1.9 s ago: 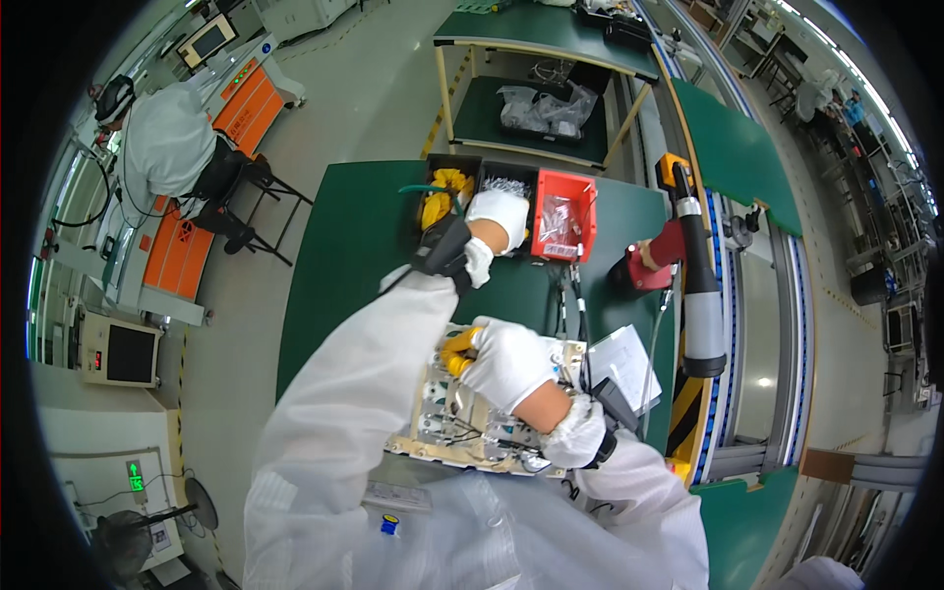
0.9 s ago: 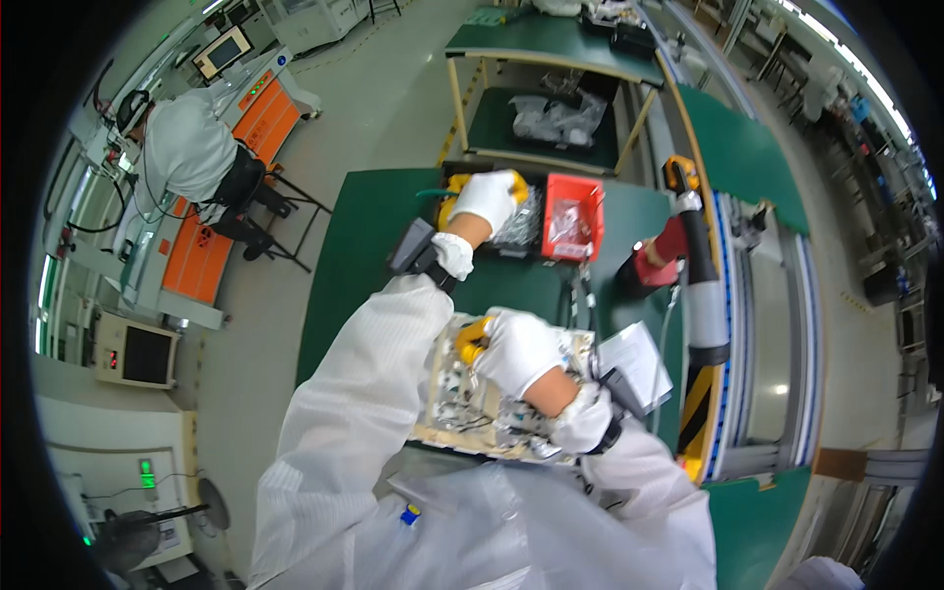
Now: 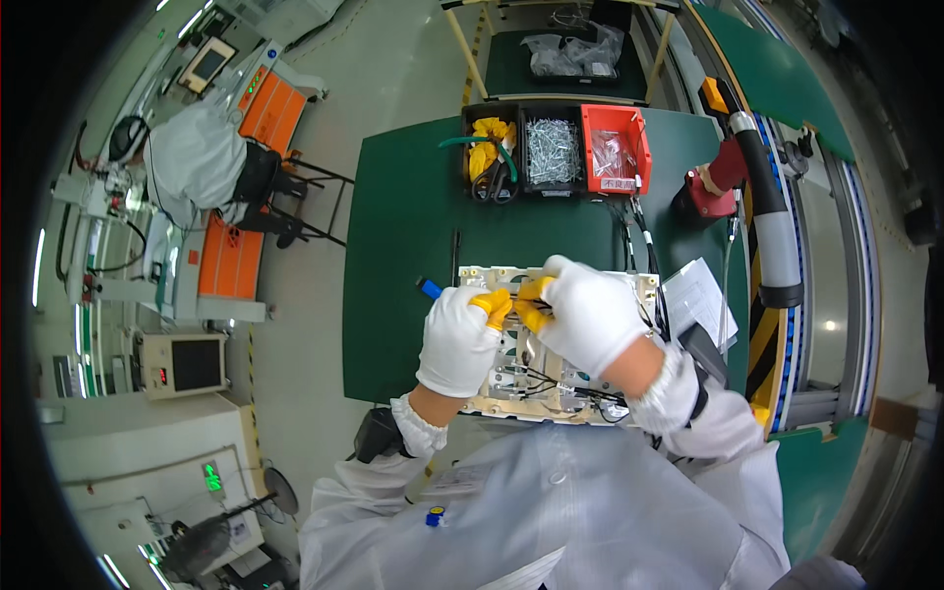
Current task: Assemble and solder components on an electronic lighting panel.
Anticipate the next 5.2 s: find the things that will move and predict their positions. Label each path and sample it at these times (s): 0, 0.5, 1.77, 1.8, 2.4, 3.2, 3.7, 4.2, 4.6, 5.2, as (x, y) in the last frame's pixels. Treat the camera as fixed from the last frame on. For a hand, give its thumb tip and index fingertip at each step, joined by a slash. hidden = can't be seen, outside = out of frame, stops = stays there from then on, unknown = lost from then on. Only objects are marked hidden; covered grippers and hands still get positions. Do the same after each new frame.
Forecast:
red, black and gray rivet gun: (761, 192) (770, 177) (630, 241) (625, 241) (734, 233) (769, 190) (763, 185) stops
black marker pen: (456, 257) (456, 257) (456, 257) (456, 257) (456, 257) (456, 257) (456, 257) (456, 257) (456, 257) (612, 237)
left hand: (499, 312)/(495, 297) (519, 342)/(507, 311) (526, 329)/(520, 313) (524, 329)/(519, 314) (507, 273)/(504, 271) (512, 293)/(506, 290) (507, 305)/(508, 292) (445, 268)/(435, 258) (448, 288)/(423, 281) (513, 284)/(495, 264)
right hand: (534, 319)/(539, 300) (747, 142)/(737, 143) (592, 295)/(554, 279) (590, 295)/(552, 280) (645, 262)/(627, 236) (732, 139)/(736, 141) (664, 245)/(673, 219) (608, 311)/(606, 275) (540, 323)/(534, 297) (512, 287)/(516, 272)

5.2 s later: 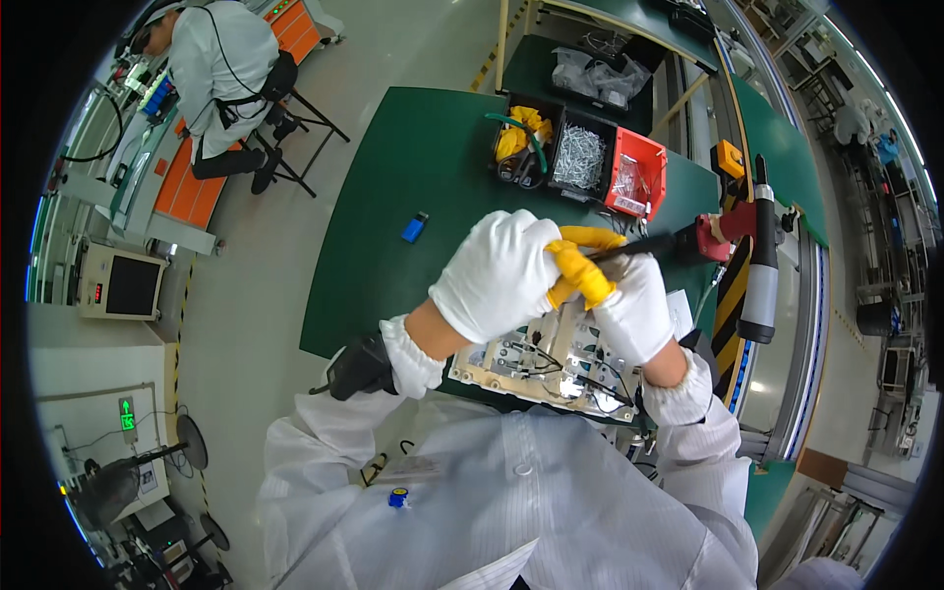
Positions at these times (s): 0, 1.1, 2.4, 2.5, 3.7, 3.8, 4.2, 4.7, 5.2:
black marker pen: (627, 249) (633, 259) (621, 258) (619, 262) (600, 318) (609, 314) (606, 320) (596, 332) (584, 345)
left hand: (544, 266)/(532, 242) (358, 175)/(337, 187) (356, 175)/(335, 184) (357, 174)/(335, 184) (353, 167)/(343, 186) stops
right hand: (565, 265)/(560, 254) (564, 256)/(574, 253) (567, 266)/(577, 258) (563, 276)/(572, 264) (551, 345)/(562, 319) (558, 343)/(570, 317) (557, 355)/(566, 326) (546, 370)/(551, 344) (534, 378)/(540, 355)

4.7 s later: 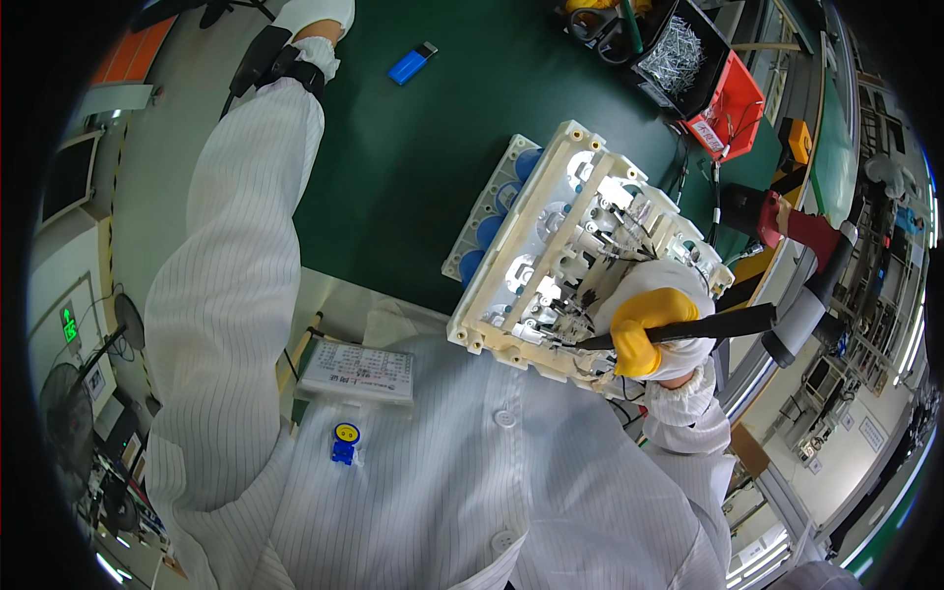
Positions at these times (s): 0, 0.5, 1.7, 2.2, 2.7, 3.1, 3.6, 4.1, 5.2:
black marker pen: (679, 330) (661, 346) (788, 282) (751, 301) (727, 345) (710, 376) (783, 377) (633, 127) (633, 127)
beige comb-shaped plastic jig: (565, 254) (565, 254) (565, 254) (565, 254) (565, 254) (565, 254) (565, 254) (565, 254) (592, 264)
left hand: outside outside outside outside outside outside outside (323, 42)/(320, 37) (564, 393)/(590, 389)
right hand: (591, 348)/(611, 318) (575, 357)/(595, 333) (749, 258)/(748, 253) (712, 282)/(716, 273) (680, 338)/(691, 309) (656, 376)/(670, 354) (740, 338)/(733, 317) (718, 177)/(722, 152) (683, 297)/(681, 289)

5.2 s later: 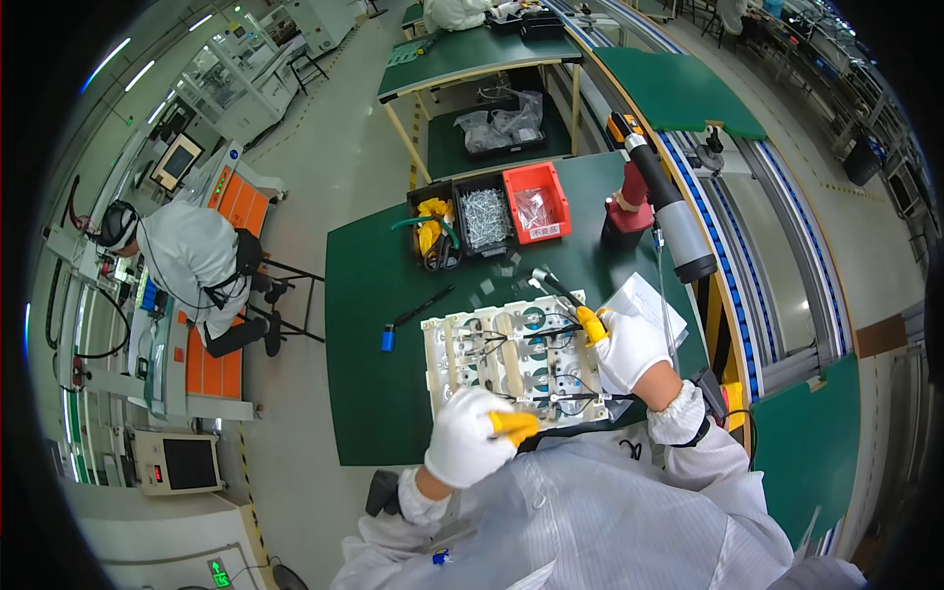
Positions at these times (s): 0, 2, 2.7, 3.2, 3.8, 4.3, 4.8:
white battery module with blue cells and wires: (519, 364) (533, 360) (528, 365) (516, 367) (568, 458) (783, 482) (802, 490)
beige comb-shaped plastic jig: (484, 366) (382, 389) (382, 389) (382, 389) (382, 389) (382, 389) hidden
left hand: (515, 439)/(515, 424) (415, 589)/(510, 578) (416, 579)/(539, 583) (444, 388)/(428, 358) (484, 436)/(505, 413) (767, 502)/(762, 474) (820, 413)/(826, 380)
right hand: (591, 331)/(600, 327) (598, 317)/(601, 313) (596, 306)/(593, 324) (596, 319)/(598, 309) (699, 390)/(685, 399) (842, 457)/(839, 457) (777, 579)/(781, 580)

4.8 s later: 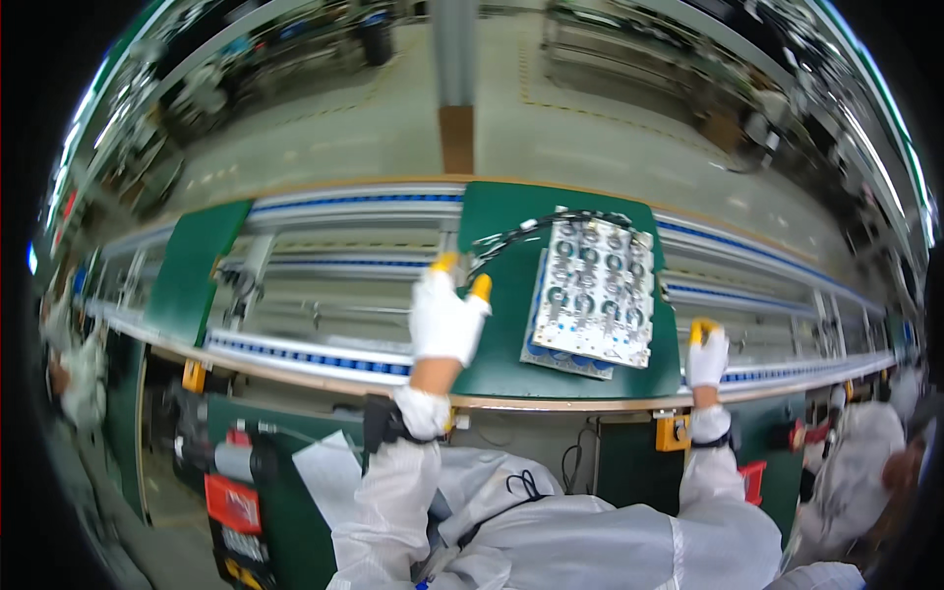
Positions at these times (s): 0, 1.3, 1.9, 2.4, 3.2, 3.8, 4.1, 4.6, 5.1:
paper sheet in clear plastic sleeve: (330, 475) (330, 475) (340, 491) (528, 115) (517, 228) stops
left hand: (490, 296)/(457, 274) (438, 487)/(385, 461) (381, 545)/(366, 532) (513, 468)/(509, 449) (497, 460)/(495, 457) (504, 446)/(495, 444) stops
right hand: (695, 331)/(700, 323) (682, 437)/(691, 421) (523, 474)/(523, 446) (557, 129)/(559, 122) (545, 188)/(542, 170) (686, 424)/(689, 415) (684, 433)/(692, 422) stops

